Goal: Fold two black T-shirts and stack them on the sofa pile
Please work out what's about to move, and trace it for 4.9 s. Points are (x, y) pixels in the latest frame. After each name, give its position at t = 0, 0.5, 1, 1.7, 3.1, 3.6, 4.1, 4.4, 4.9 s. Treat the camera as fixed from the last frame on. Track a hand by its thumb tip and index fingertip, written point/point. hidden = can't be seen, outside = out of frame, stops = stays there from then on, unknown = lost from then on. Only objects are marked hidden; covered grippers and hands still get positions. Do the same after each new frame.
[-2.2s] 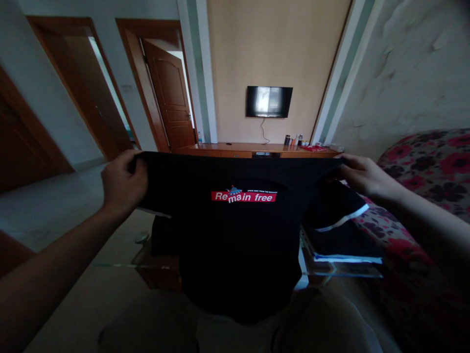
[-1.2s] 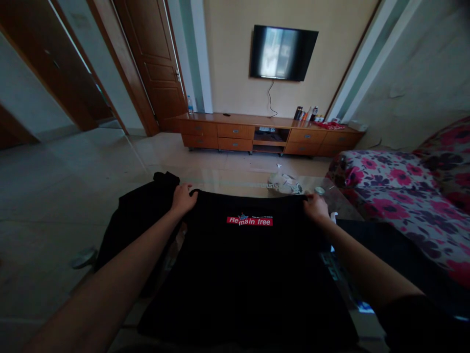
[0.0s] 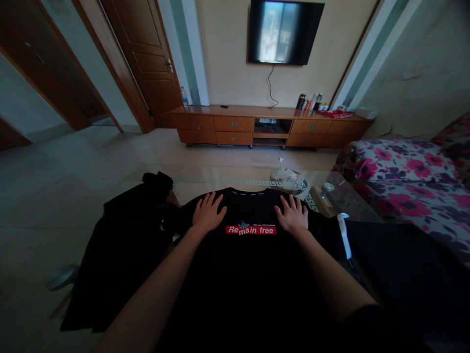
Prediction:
black T-shirt with red "Remain free" logo: (251, 277) (251, 283) (253, 299) (253, 306) (253, 296) (252, 297) (251, 294) (250, 301) (253, 308)
left hand: (226, 208)/(223, 196) (222, 221)/(223, 212) (218, 283)/(216, 256) (175, 261)/(171, 264) (151, 260)/(156, 241) (156, 265)/(164, 245) (147, 267)/(152, 241) (156, 267)/(151, 237) (207, 296)/(214, 257)
right hand: (277, 207)/(283, 198) (281, 217)/(284, 213) (290, 275)/(297, 250) (276, 284)/(277, 258) (268, 279)/(269, 256) stops

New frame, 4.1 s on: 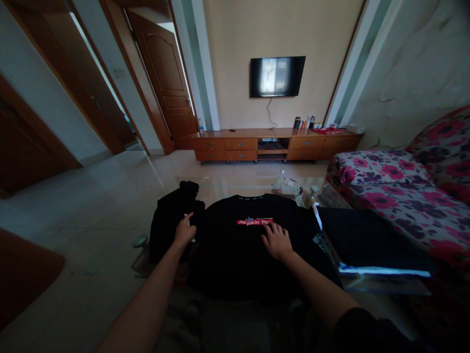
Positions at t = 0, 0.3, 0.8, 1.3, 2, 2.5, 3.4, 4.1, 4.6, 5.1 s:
left hand: (193, 229)/(194, 216) (199, 227)/(195, 212) (227, 244)/(231, 223) (205, 245)/(209, 234) (216, 233)/(215, 233) (220, 229)/(213, 232) (214, 223)/(209, 231) (223, 228)/(218, 217) stops
right hand: (263, 235)/(264, 225) (263, 235)/(264, 225) (263, 235)/(264, 225) (263, 235)/(264, 225) (263, 236)/(264, 225) (263, 235)/(264, 225) (263, 235)/(264, 224) (294, 218)/(300, 212) (303, 211)/(306, 213) (281, 234)/(281, 232)

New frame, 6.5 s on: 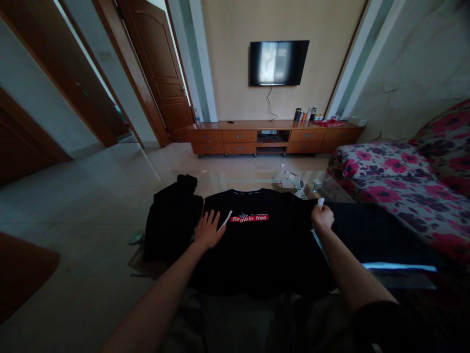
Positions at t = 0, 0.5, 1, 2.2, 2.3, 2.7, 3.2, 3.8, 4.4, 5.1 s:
left hand: (225, 226)/(218, 213) (225, 226)/(218, 213) (225, 226)/(219, 213) (282, 238)/(288, 221) (289, 239)/(294, 223) (291, 241)/(296, 231) (293, 242)/(296, 227) (283, 233)/(287, 221) (279, 235)/(279, 219) (279, 233)/(278, 216)
right hand: (315, 207)/(316, 208) (311, 215)/(310, 208) (286, 231)/(278, 217) (293, 199)/(286, 195) (291, 197)/(287, 196) (286, 194)/(286, 196) (287, 196)/(289, 192) (293, 199)/(293, 198) (310, 240)/(305, 232) (307, 237)/(299, 232)

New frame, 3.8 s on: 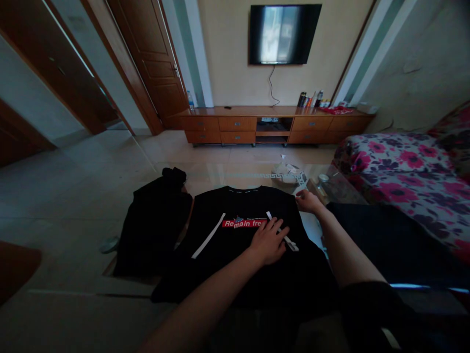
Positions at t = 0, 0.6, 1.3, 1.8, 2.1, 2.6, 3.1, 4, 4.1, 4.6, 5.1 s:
black T-shirt with red "Remain free" logo: (245, 257) (246, 258) (245, 258) (246, 257) (246, 256) (246, 256) (246, 258) (246, 258) (246, 258) (247, 260) (251, 244)
left hand: (285, 244)/(290, 229) (280, 247)/(281, 227) (280, 244)/(280, 223) (280, 244)/(280, 223) (281, 244)/(279, 222) (281, 242)/(278, 223) (274, 233)/(275, 223) (255, 237)/(255, 221) (244, 238)/(244, 221) (204, 251)/(202, 233) (213, 224)/(213, 211)
right hand: (297, 199)/(297, 197) (318, 253)/(312, 243) (315, 251)/(306, 244) (319, 250)/(310, 249) (311, 243)/(309, 242) (283, 216)/(286, 203) (280, 214)/(287, 203) (286, 227)/(290, 213) (284, 232)/(289, 216) (283, 238)/(288, 221) (281, 217)/(286, 205)

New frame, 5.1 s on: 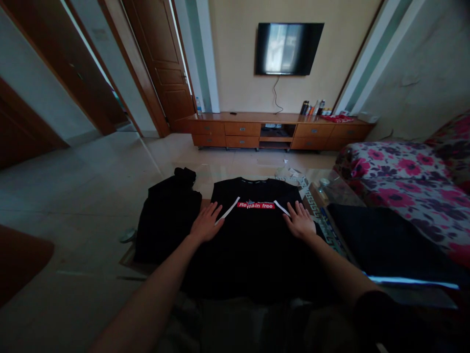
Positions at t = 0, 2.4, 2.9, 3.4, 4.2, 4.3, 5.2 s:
right hand: (285, 215)/(289, 204) (365, 345)/(373, 351) (346, 254)/(334, 257) (344, 263)/(337, 260) (348, 294)/(330, 277) (346, 291)/(329, 274) (335, 279)/(318, 261)

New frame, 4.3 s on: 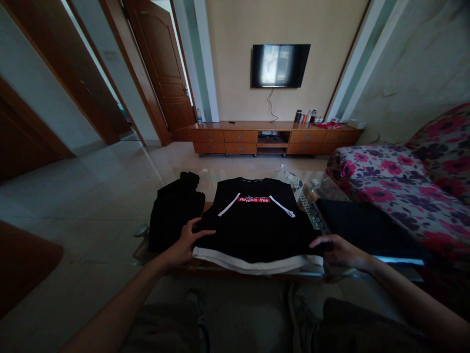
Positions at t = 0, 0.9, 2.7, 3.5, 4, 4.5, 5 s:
black T-shirt with red "Remain free" logo: (256, 227) (256, 228) (256, 242) (255, 232) stops
left hand: (206, 255)/(212, 235) (198, 269)/(214, 242) unknown
right hand: (323, 259)/(312, 250) (317, 255)/(304, 242) (378, 292)/(364, 288) (313, 220)/(313, 221) (312, 218)/(314, 208) (314, 223)/(307, 220) (313, 222)/(307, 216)

